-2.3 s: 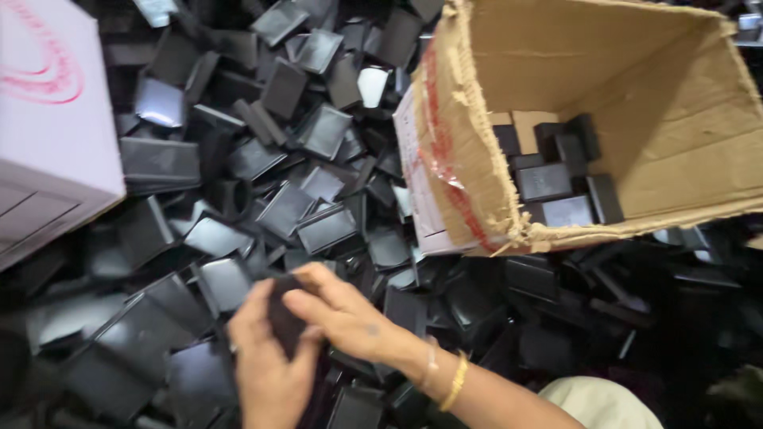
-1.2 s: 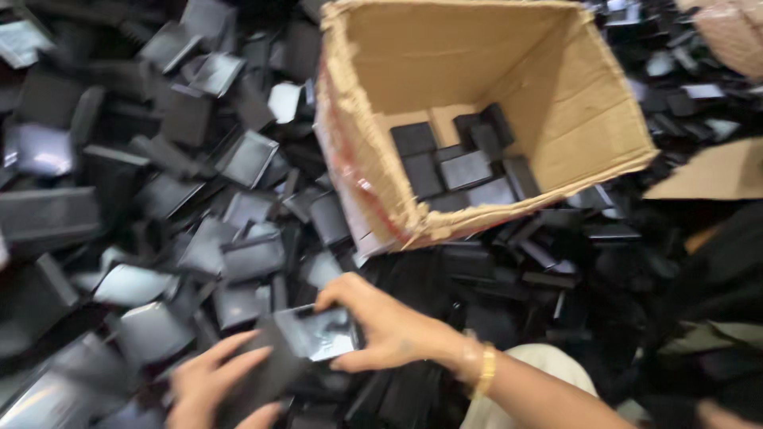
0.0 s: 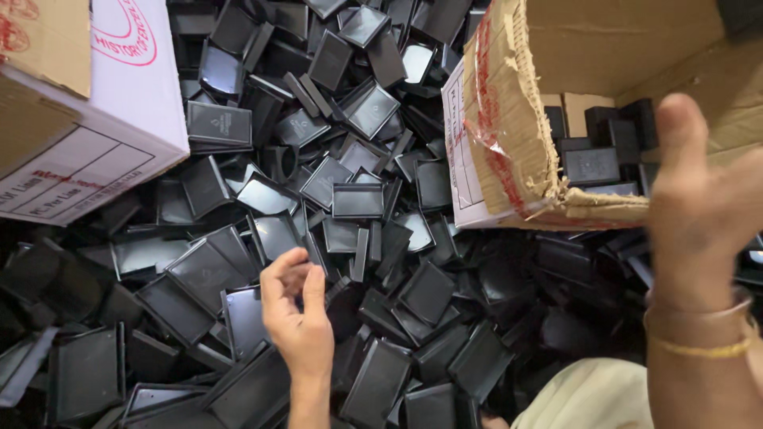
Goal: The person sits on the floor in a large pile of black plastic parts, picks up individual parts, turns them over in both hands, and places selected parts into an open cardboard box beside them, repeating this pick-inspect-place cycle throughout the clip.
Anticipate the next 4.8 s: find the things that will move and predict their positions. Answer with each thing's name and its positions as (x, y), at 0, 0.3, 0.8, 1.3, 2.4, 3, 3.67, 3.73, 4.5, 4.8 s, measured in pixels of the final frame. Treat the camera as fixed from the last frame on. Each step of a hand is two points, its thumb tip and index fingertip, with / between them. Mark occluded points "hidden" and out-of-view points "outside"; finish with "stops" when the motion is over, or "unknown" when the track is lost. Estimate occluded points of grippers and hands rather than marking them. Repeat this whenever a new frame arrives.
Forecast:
black plastic case half: (742, 18) (646, 113) hidden hidden hidden hidden hidden hidden hidden hidden
black plastic case half: hidden hidden (368, 257) (317, 255) (328, 250) (404, 289) (423, 305) (435, 309) (435, 275) (438, 279)
black plastic tray half: hidden hidden hidden hidden (420, 257) (448, 299) (430, 266) (433, 265) hidden hidden
left hand: (323, 266)/(306, 250) (358, 280)/(350, 261) (374, 289)/(350, 243) (332, 274)/(302, 244) (338, 271)/(304, 242) (404, 333)/(409, 280) (415, 350)/(427, 301) (419, 358)/(434, 310) (425, 316)/(401, 270) (415, 299)/(395, 264)
right hand: (617, 149)/(647, 129) (444, 315)/(394, 266) (397, 251)/(409, 207) (387, 362)/(378, 337) (418, 281)/(430, 276) (444, 330)/(430, 271) (446, 327)/(467, 236) (450, 322)/(468, 232) (468, 292)/(464, 243) (467, 287)/(469, 251)

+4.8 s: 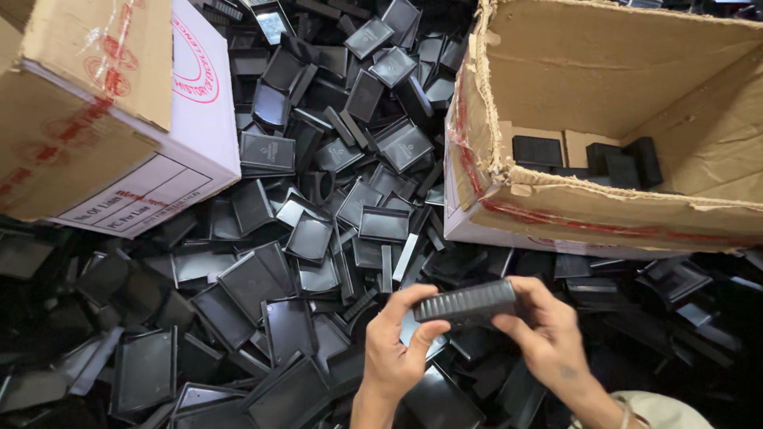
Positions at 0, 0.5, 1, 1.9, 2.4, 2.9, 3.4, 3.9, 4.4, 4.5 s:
open brown cardboard box: (608, 129) (608, 129) (608, 129) (608, 129) (608, 129) (608, 129) (608, 129) (608, 129) (629, 157) (642, 153)
black plastic case half: (465, 303) (519, 235) (586, 152) (586, 152) (586, 152) (586, 152) (586, 152) (586, 152) hidden hidden
black plastic case half: hidden hidden hidden (439, 318) (353, 274) (431, 312) (452, 320) (464, 309) (612, 134) hidden
black plastic tray half: hidden hidden hidden hidden hidden (469, 303) (490, 322) hidden hidden hidden
left hand: (443, 319)/(424, 285) (324, 293)/(310, 280) (303, 300)/(295, 291) (459, 357)/(434, 310) (361, 294)/(340, 270) (445, 345)/(433, 298) (460, 362)/(452, 309) (450, 328)/(435, 297) (372, 303)/(348, 279) (366, 303)/(347, 282)
right hand: (494, 310)/(496, 275) (410, 261)/(408, 215) (390, 316)/(361, 285) (470, 301)/(444, 291) (412, 347)/(429, 323) (450, 365)/(459, 265) (466, 368)/(469, 266) (481, 319)/(479, 289) (571, 216)/(589, 177) (589, 170)/(613, 138)

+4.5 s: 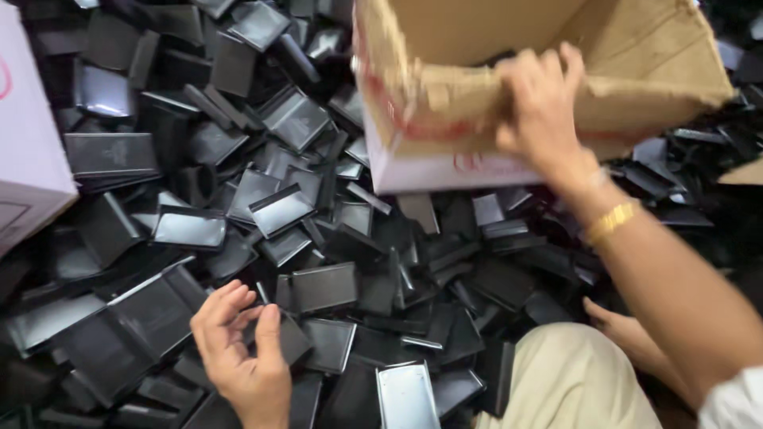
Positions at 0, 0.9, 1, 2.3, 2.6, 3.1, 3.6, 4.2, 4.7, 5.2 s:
open brown cardboard box: (531, 89) (517, 109) stops
black plastic tray half: hidden hidden hidden hidden hidden (383, 247) (409, 282) (392, 277) (382, 280) (385, 271)
black plastic case half: hidden hidden hidden hidden hidden hidden (247, 284) (371, 294) (365, 291) hidden
left hand: (273, 306)/(244, 289) (266, 328)/(256, 323) (276, 328)/(266, 324) (350, 309)/(316, 278) (344, 333)/(333, 303) (266, 298)/(255, 299) (250, 298)/(241, 280) (394, 327)/(375, 280) (388, 332)/(376, 288) (381, 304)/(350, 269)

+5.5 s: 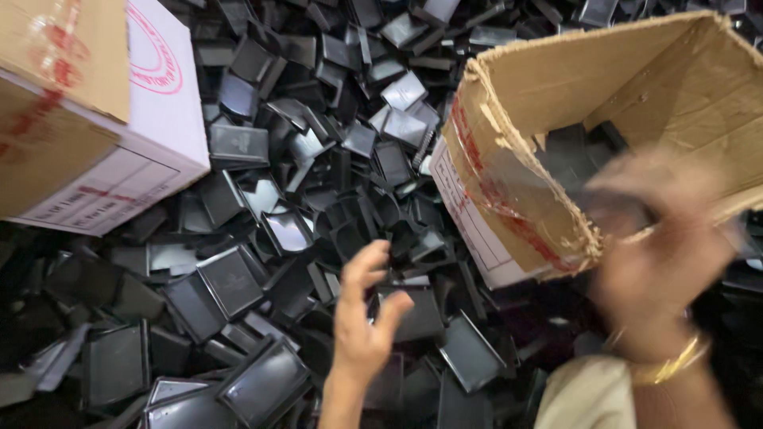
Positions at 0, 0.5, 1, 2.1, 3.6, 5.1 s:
black plastic tray half: (620, 209) (616, 158) stops
black plastic case half: hidden (385, 308) (377, 281) (415, 308) hidden (417, 268)
left hand: (409, 302)/(391, 268) (390, 341)/(378, 292) (373, 293)/(356, 281) (440, 331)/(420, 292) (388, 315)/(382, 295) (401, 296)/(383, 267)
right hand: (563, 215)/(579, 202) (426, 332)/(427, 280) (390, 299)/(393, 250) (442, 312)/(416, 262) (356, 208)/(371, 212) (442, 261)/(429, 229)

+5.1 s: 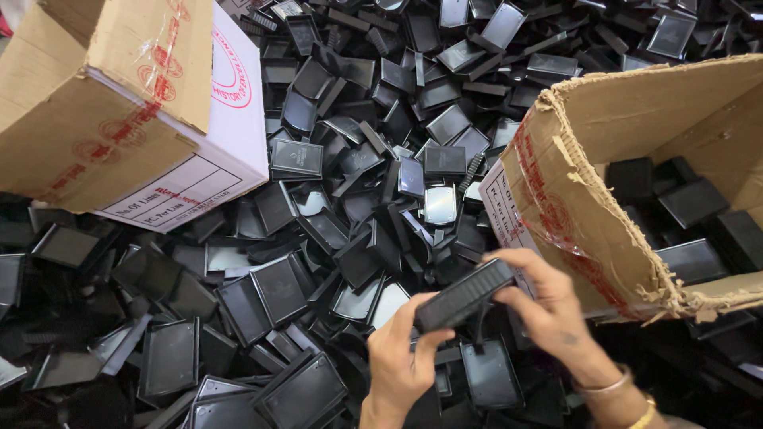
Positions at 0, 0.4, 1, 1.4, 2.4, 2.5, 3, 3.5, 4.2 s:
black plastic case half: hidden hidden (415, 316) (358, 301) (451, 300) (435, 291) (385, 270) (453, 317) (480, 317)
black plastic tray half: hidden hidden hidden hidden hidden hidden (446, 337) (482, 344) hidden
left hand: (447, 324)/(430, 292) (428, 342)/(407, 306) (431, 342)/(405, 321) (366, 305)/(330, 280) (457, 343)/(446, 295) (445, 322)/(428, 281) (388, 308)/(377, 272) (452, 358)/(451, 316) (478, 366)/(464, 308)
right hand: (491, 292)/(481, 257) (543, 197)/(558, 175) (451, 192)/(466, 183) (429, 233)/(426, 218) (464, 318)/(464, 284) (457, 330)/(461, 280) (472, 372)/(441, 338) (470, 362)/(481, 275) (495, 324)/(499, 280)

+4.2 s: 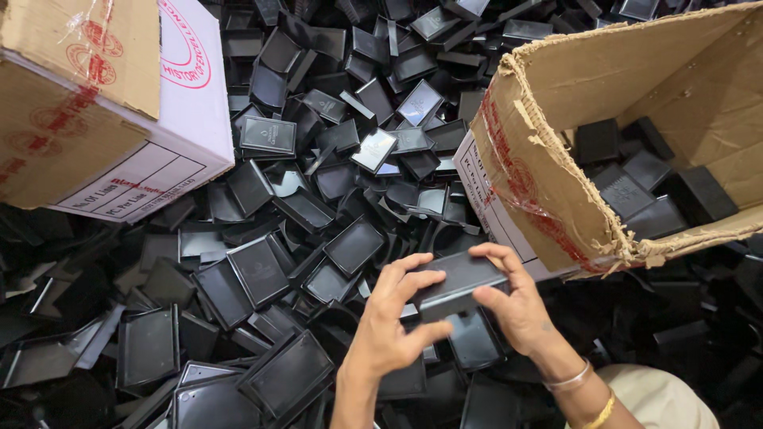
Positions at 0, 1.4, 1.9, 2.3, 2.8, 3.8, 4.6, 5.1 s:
open brown cardboard box: (614, 143) (614, 143) (614, 143) (614, 143) (614, 143) (655, 139) (625, 147) (625, 147)
black plastic case half: (460, 286) (696, 52) (629, 139) hidden hidden hidden hidden hidden
black plastic case half: hidden hidden hidden hidden (445, 336) (350, 297) (330, 268) (303, 263)
left hand: (457, 331)/(442, 277) (368, 274)/(339, 246) (383, 276)/(366, 256) (380, 277)/(355, 249) (448, 368)/(442, 298) (370, 327)/(339, 290) (351, 285)/(316, 260) (326, 284)/(289, 262)
right hand: (473, 291)/(477, 249) (555, 186)/(604, 149) (417, 259)/(419, 236) (424, 237)/(409, 224) (468, 306)/(463, 298) (494, 117)/(556, 66) (471, 276)/(510, 250) (373, 403)/(362, 371)

